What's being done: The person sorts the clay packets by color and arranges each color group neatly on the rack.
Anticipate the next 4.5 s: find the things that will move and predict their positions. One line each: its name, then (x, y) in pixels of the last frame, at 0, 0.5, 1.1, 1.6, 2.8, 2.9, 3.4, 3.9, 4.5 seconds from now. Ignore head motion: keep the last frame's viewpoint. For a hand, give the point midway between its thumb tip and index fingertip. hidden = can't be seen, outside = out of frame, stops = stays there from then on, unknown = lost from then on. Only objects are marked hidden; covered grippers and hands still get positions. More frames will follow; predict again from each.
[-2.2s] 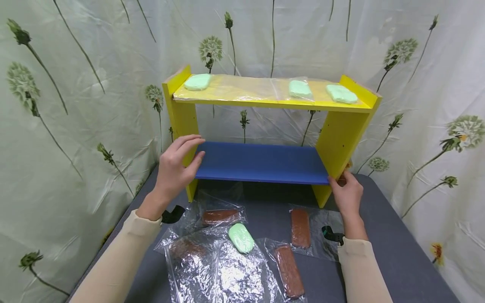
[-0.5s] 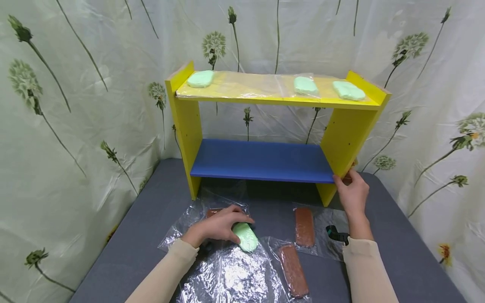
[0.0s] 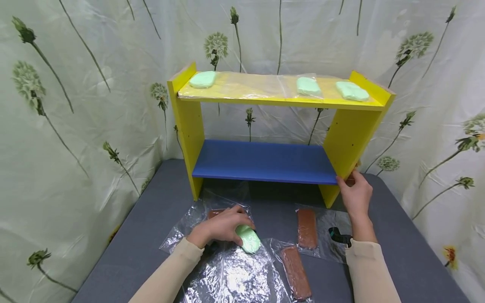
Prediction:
green clay packet in clear bag: (249, 239) (250, 238) (248, 237) (250, 224) (258, 170) (259, 166) (260, 147) (260, 110) (251, 69)
left hand: (248, 240) (249, 240) (246, 236) (247, 225) (251, 172) (252, 167) (254, 147) (252, 109) (241, 68)

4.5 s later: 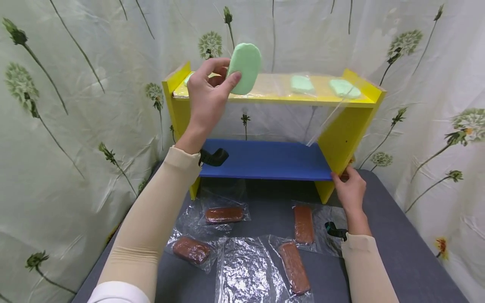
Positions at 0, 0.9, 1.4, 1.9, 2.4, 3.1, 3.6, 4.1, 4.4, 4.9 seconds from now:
green clay packet in clear bag: (244, 68) (240, 84) (246, 86) stops
left hand: (235, 67) (229, 75) (240, 87) (238, 83) (237, 86) (239, 97) (235, 123) (231, 152) (227, 167) (222, 191)

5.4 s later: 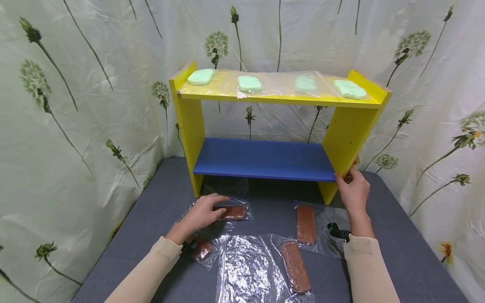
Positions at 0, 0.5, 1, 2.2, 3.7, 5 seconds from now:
brown clay packet in clear bag: (230, 213) (229, 212) (229, 211) (228, 206) (235, 188) (220, 156)
left hand: (225, 206) (224, 214) (222, 213) (220, 209) (226, 191) (214, 161)

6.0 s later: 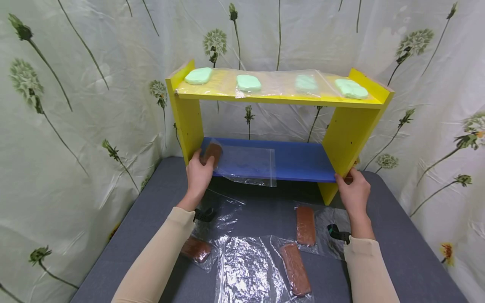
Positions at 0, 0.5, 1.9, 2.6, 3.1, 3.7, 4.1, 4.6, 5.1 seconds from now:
brown clay packet in clear bag: (195, 248) (195, 248) (195, 248) (195, 248) (195, 248) (195, 248) (195, 250) (199, 245) (206, 231)
left hand: (204, 152) (217, 166) (216, 165) (220, 193) (212, 219) (203, 239) (198, 251) (199, 249) (209, 231)

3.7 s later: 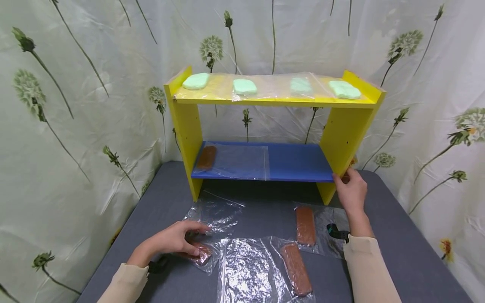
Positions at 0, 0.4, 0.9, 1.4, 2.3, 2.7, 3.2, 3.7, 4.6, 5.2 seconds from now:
brown clay packet in clear bag: (195, 252) (195, 251) (199, 246) (206, 232) (209, 220) (216, 211) (224, 202) (229, 194) (238, 168) (230, 154)
left hand: (203, 241) (198, 253) (200, 251) (209, 233) (208, 225) (215, 216) (223, 205) (228, 197) (234, 170) (228, 153)

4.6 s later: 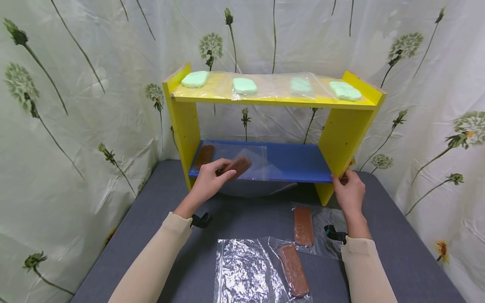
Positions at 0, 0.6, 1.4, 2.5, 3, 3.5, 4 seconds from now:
brown clay packet in clear bag: (236, 168) (229, 153) (230, 156) (225, 158) stops
left hand: (233, 170) (226, 153) (223, 148) (215, 159) (195, 167) (183, 163) (188, 166)

